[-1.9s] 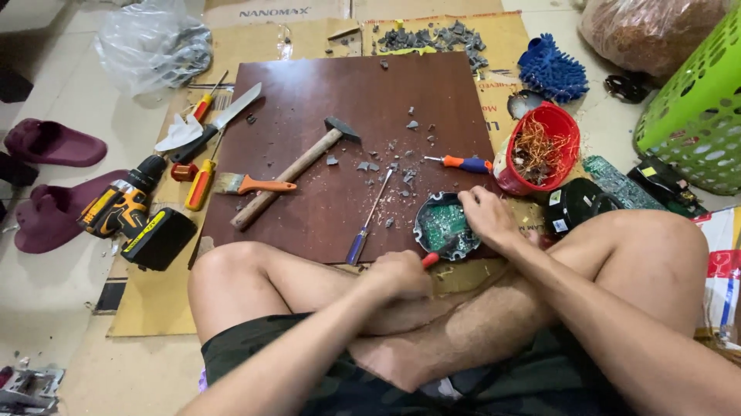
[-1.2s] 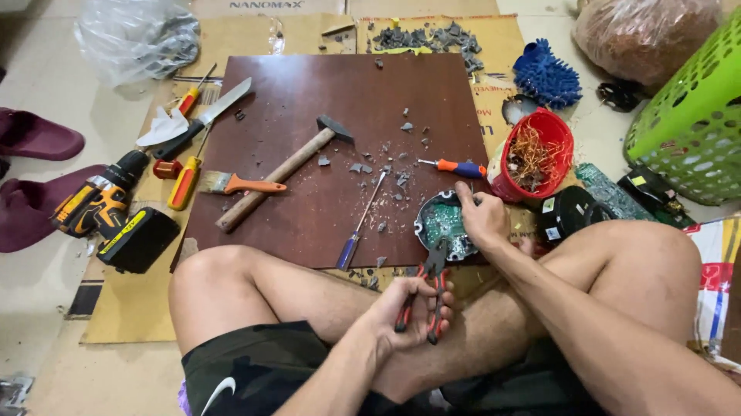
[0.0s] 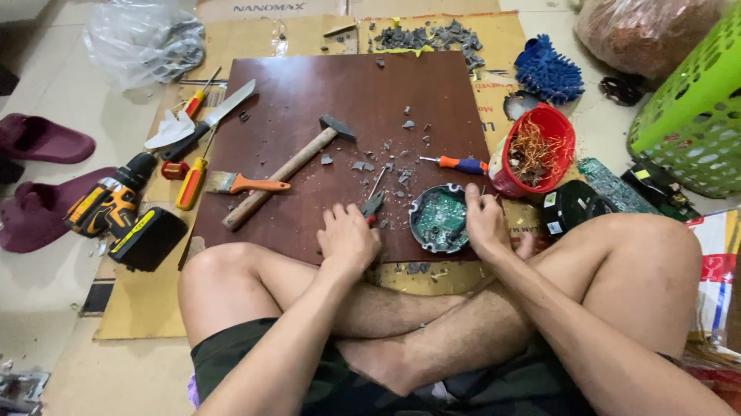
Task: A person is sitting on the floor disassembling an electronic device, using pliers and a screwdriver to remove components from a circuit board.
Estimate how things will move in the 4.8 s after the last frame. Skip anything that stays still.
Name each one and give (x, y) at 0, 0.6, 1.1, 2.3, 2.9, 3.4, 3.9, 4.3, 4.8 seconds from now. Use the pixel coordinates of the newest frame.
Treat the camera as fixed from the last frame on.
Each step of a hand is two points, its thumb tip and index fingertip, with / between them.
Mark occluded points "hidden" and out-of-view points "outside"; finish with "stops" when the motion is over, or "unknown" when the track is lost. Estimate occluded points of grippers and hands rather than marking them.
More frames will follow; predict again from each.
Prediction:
round black housing with green circuit board: (441, 218) (446, 220) (446, 219) (444, 222) (446, 221) (443, 204) (439, 207) (439, 207) (440, 215)
left hand: (375, 233)/(352, 218) (430, 234)/(435, 233) (448, 235)/(442, 228) (442, 247)/(438, 233) (416, 208)/(411, 216) (435, 230)/(435, 230) (406, 236)/(406, 239) (390, 250)/(394, 250) (390, 251)/(394, 248)
right hand: (467, 185)/(469, 204) (467, 190)/(471, 206) (464, 189)/(468, 207) (466, 189)/(470, 211) (473, 190)/(475, 207) (447, 248)/(439, 222) (494, 168)/(494, 164) (488, 164)/(495, 161) (447, 221)/(465, 187)

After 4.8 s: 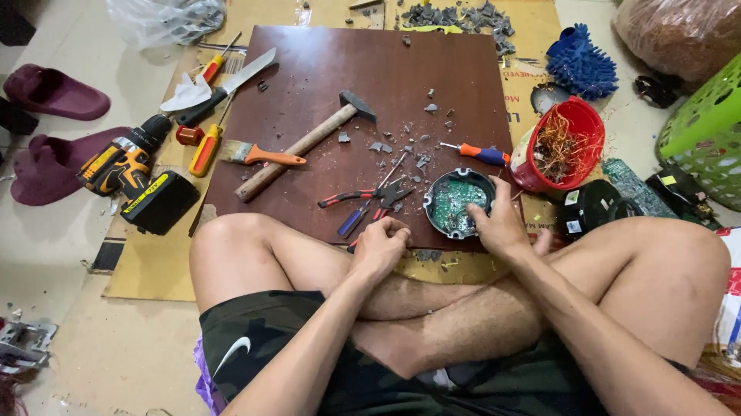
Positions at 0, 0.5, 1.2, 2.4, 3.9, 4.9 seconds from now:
left hand: (406, 236)/(409, 233) (435, 246)/(437, 241) (438, 246)/(441, 240) (468, 200)/(478, 236) (407, 188)/(417, 211) (444, 197)/(448, 208)
right hand: (466, 210)/(488, 178) (467, 211)/(482, 177) (472, 201)/(473, 183) (483, 181)/(475, 184) (454, 202)/(458, 202) (464, 171)/(459, 194)

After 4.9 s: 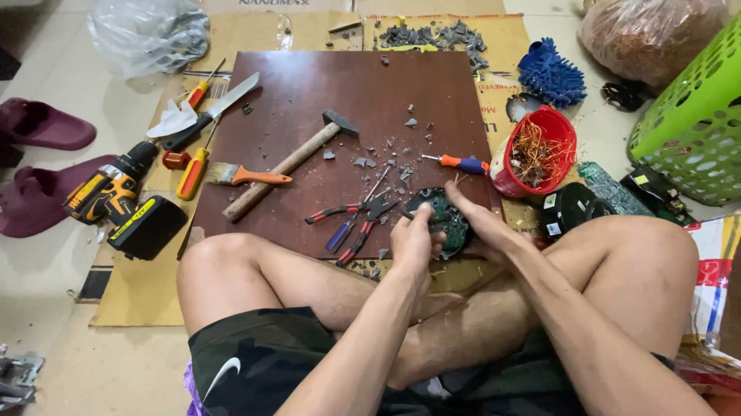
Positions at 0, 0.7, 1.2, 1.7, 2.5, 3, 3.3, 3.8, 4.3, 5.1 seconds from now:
left hand: (426, 208)/(431, 218) (399, 216)/(402, 218) (429, 214)/(426, 209) (421, 207)/(418, 212) (421, 192)/(420, 191) (418, 212)/(416, 208) (450, 234)/(448, 218) (467, 261)/(456, 248) (461, 261)/(460, 241) (369, 261)/(353, 229)
right hand: (441, 182)/(440, 203) (456, 180)/(462, 208) (449, 196)/(449, 201) (457, 191)/(454, 205) (463, 182)/(460, 208) (464, 179)/(460, 206) (458, 183)/(457, 203) (463, 186)/(460, 204) (462, 186)/(459, 203) (467, 184)/(466, 203)

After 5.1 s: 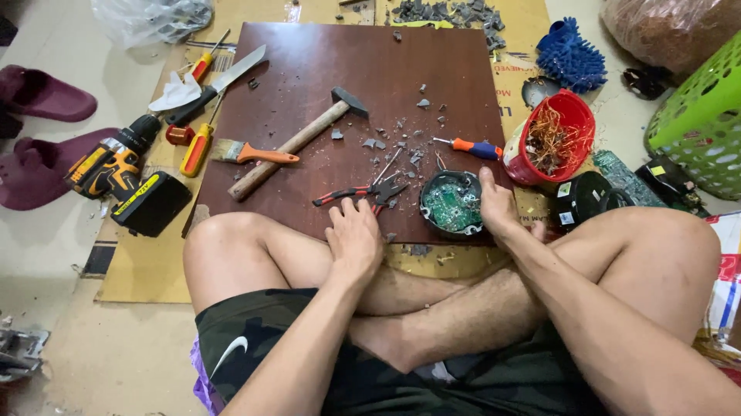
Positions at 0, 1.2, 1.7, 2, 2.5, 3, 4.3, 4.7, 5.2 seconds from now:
round black housing with green circuit board: (452, 203) (451, 208) (449, 211) (437, 213) (441, 217) (443, 209) (448, 212) (454, 204) (440, 197)
red and black pliers: (362, 199) (316, 159) (308, 165) stops
long screwdriver with blue handle: (379, 177) (379, 177) (358, 183) (421, 167) (480, 277) (468, 256) (454, 268) (458, 264) (433, 228)
left hand: (376, 246)/(362, 213) (323, 193)/(308, 178) (344, 216)/(333, 211) (338, 203)/(341, 201) (401, 294)/(411, 277) (414, 282)/(418, 267) (406, 270)/(417, 264) (416, 273)/(427, 259) (407, 234)/(410, 219)
right hand: (482, 170)/(479, 190) (479, 172)/(473, 190) (471, 173)/(468, 191) (457, 173)/(454, 188) (463, 175)/(458, 200) (473, 173)/(463, 191) (473, 174)/(469, 195) (483, 166)/(479, 187) (451, 210)/(457, 195)

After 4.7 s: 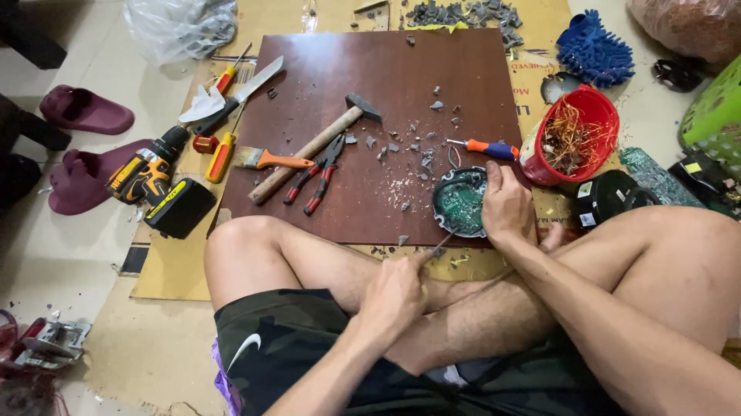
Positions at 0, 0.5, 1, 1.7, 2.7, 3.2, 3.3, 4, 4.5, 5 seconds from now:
round black housing with green circuit board: (463, 202) (448, 195) (436, 132) (467, 179) (466, 206) (460, 205) (462, 202) (461, 205) (462, 202) (459, 210)
long screwdriver with blue handle: (426, 258) (411, 222) (382, 213) (391, 214) (448, 240) (447, 235) (450, 235) (444, 236) (440, 236) (425, 244)
short orange and blue screwdriver: (487, 148) (487, 148) (496, 133) (485, 137) stops
left hand: (419, 271)/(432, 257) (413, 233)/(417, 219) (382, 219)/(382, 207) (389, 243)/(390, 213) (443, 251)/(452, 243) (459, 283)/(442, 244) (457, 262)/(459, 245) (427, 263)/(446, 240) (432, 261)/(436, 240) (431, 257)/(439, 239)
right hand: (490, 164)/(488, 184) (459, 209)/(466, 193) (462, 144)/(452, 113) (483, 185)/(484, 149) (484, 213)/(480, 174) (480, 212)/(476, 177) (480, 210)/(481, 171) (478, 209)/(477, 172) (482, 207)/(480, 172) (478, 212)/(467, 174)

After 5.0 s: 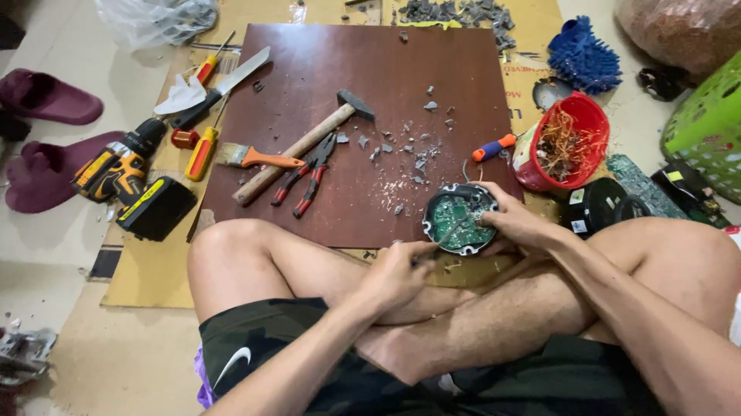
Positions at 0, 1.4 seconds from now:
long screwdriver with blue handle: (426, 253) (451, 247)
left hand: (432, 267)/(441, 248) (447, 258)/(458, 246)
right hand: (479, 221)/(469, 182) (481, 180)/(486, 187)

